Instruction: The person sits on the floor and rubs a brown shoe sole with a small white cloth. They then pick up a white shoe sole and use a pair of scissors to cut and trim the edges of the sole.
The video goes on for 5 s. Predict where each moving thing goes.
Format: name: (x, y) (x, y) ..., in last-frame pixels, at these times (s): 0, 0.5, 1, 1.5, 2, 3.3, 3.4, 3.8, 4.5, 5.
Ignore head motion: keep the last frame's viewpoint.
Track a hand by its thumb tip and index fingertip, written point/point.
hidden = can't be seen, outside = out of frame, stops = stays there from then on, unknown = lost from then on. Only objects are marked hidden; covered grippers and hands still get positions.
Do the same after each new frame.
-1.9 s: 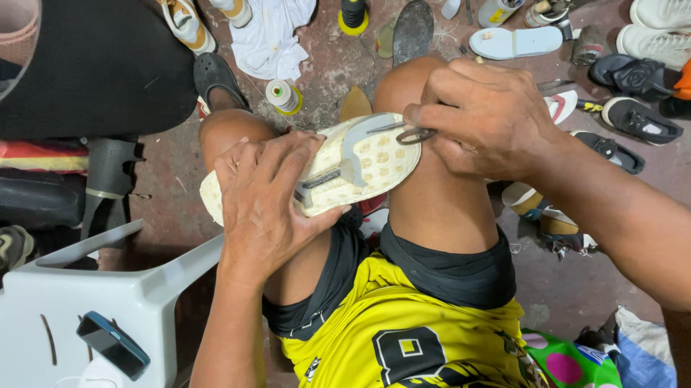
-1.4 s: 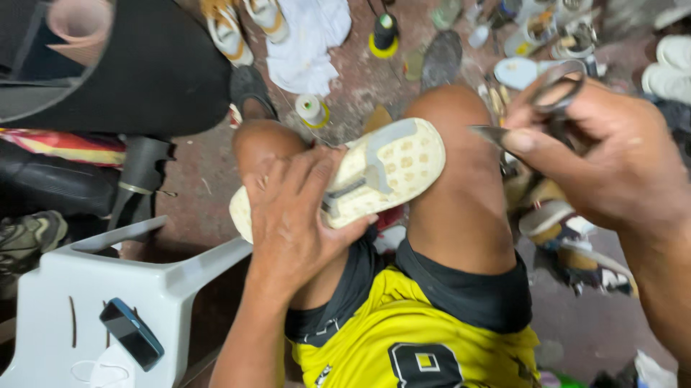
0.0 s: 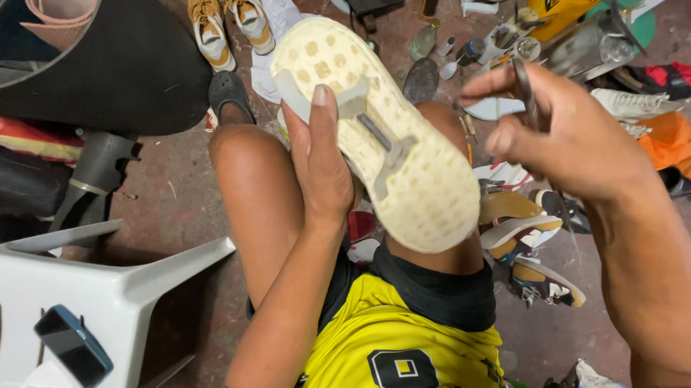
white sneaker with cream sole: (375, 135) (404, 168) (371, 174) (373, 180) (376, 180) (371, 178) (372, 180) (373, 177) stops
metal scissors: (531, 102) (510, 173) (516, 172) (441, 177) (445, 187) (442, 204) (444, 205) (446, 196) (444, 195) (441, 212)
left hand: (321, 96)/(319, 67) (335, 112)/(331, 72) (287, 140)/(300, 124) (297, 151)/(302, 135) (300, 152)/(303, 135) (298, 150)/(298, 131) (298, 151)/(299, 131) (301, 151)/(302, 130) (300, 147)/(300, 128) (302, 145)/(302, 126)
right hand: (475, 141)/(467, 96) (467, 217)/(461, 158) (492, 183)/(496, 166) (443, 181)/(446, 167) (439, 190)/(445, 176) (447, 206)/(441, 193) (448, 204)/(442, 194) (452, 204)/(447, 189) (444, 205)/(442, 196) (445, 217)/(441, 202)

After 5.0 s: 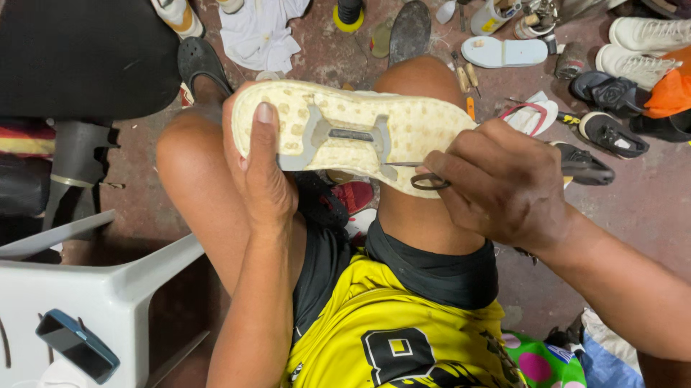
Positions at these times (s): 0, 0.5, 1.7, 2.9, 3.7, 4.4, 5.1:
white sneaker with cream sole: (353, 136) (354, 133) (352, 134) (352, 129) (355, 121) (361, 113) (366, 119)
metal scissors: (433, 174) (430, 178) (435, 160) (431, 165) (439, 153) (432, 173) (438, 172)
left hand: (264, 110)/(263, 87) (263, 109)/(263, 83) (260, 111)/(262, 87) (259, 106)/(261, 81) (264, 88)/(267, 62) (282, 52)/(287, 28) (290, 58)/(294, 30)
right hand: (438, 179)/(432, 162) (446, 180)/(424, 161) (441, 167)/(435, 147) (445, 173)/(431, 156) (444, 154)/(440, 142) (431, 163)/(425, 155) (440, 165)/(430, 154)

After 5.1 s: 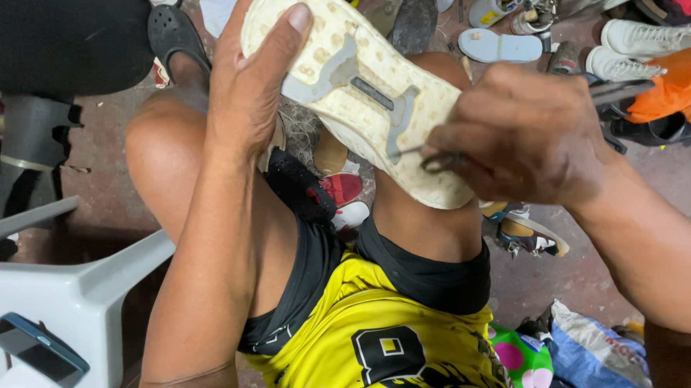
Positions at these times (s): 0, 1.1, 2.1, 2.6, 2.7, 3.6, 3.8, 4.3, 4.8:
white sneaker with cream sole: (370, 96) (366, 89) (365, 90) (339, 150) (345, 148) (357, 118) (361, 119) (359, 117) (356, 114)
metal scissors: (441, 156) (433, 142) (437, 150) (485, 139) (474, 136) (427, 154) (414, 157) (412, 151) (409, 161)
left hand: (296, 21)/outside (291, 23)/outside (290, 25)/outside (289, 36)/(320, 33) (317, 38)/(339, 37) outside/(423, 8) (419, 1)/(428, 13) outside/(417, 11) outside
right hand: (443, 150)/(435, 137) (444, 144)/(437, 130) (438, 139)/(448, 129) (472, 139)/(478, 122) (465, 143)/(469, 123) (412, 161)/(426, 140) (402, 159)/(410, 144) (403, 151)/(414, 142) (405, 157)/(412, 150)

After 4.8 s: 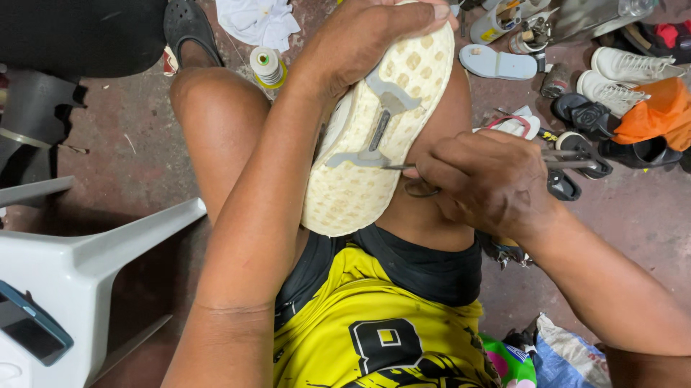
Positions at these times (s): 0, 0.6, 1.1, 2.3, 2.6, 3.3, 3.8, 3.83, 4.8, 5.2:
metal scissors: (426, 178) (426, 179) (428, 173) (428, 184) (433, 188) (416, 167) (414, 179) (417, 175) (412, 178) (409, 168)
left hand: (435, 16)/(448, 28) (440, 17)/(448, 29) (444, 13)/(451, 24) (435, 13)/(434, 20) (442, 22)/(439, 32) (465, 52)/(464, 62) (468, 50)/(459, 57) (470, 50)/(465, 59) (475, 46)/(458, 62) (473, 44)/(457, 60)
right hand: (423, 174)/(431, 168) (428, 179)/(431, 170) (426, 172)/(435, 165) (427, 188)/(426, 174) (416, 195)/(432, 179) (397, 161)/(434, 155) (409, 176)/(429, 164) (408, 176)/(430, 163) (403, 176)/(426, 165) (399, 175)/(429, 166)

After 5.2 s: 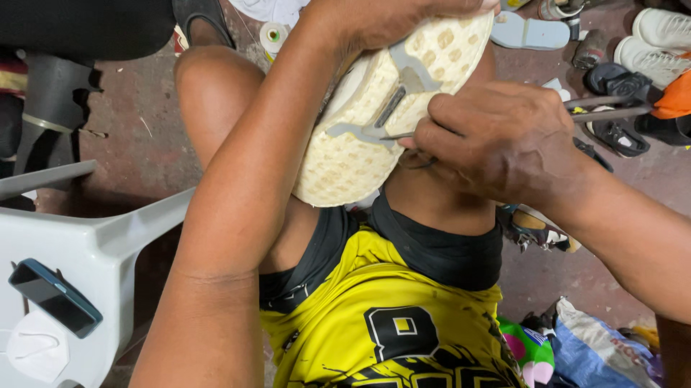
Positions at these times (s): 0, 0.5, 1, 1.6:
white sneaker with cream sole: (389, 106) (391, 104) (389, 89) (370, 51)
metal scissors: (418, 149) (428, 148) (441, 135) (628, 74)
left hand: (488, 8)/(470, 28) outside/(465, 25) outside outside
right hand: (407, 156)/(440, 146) (411, 147)/(443, 138) (416, 145)/(449, 134) (560, 93)/(601, 103)

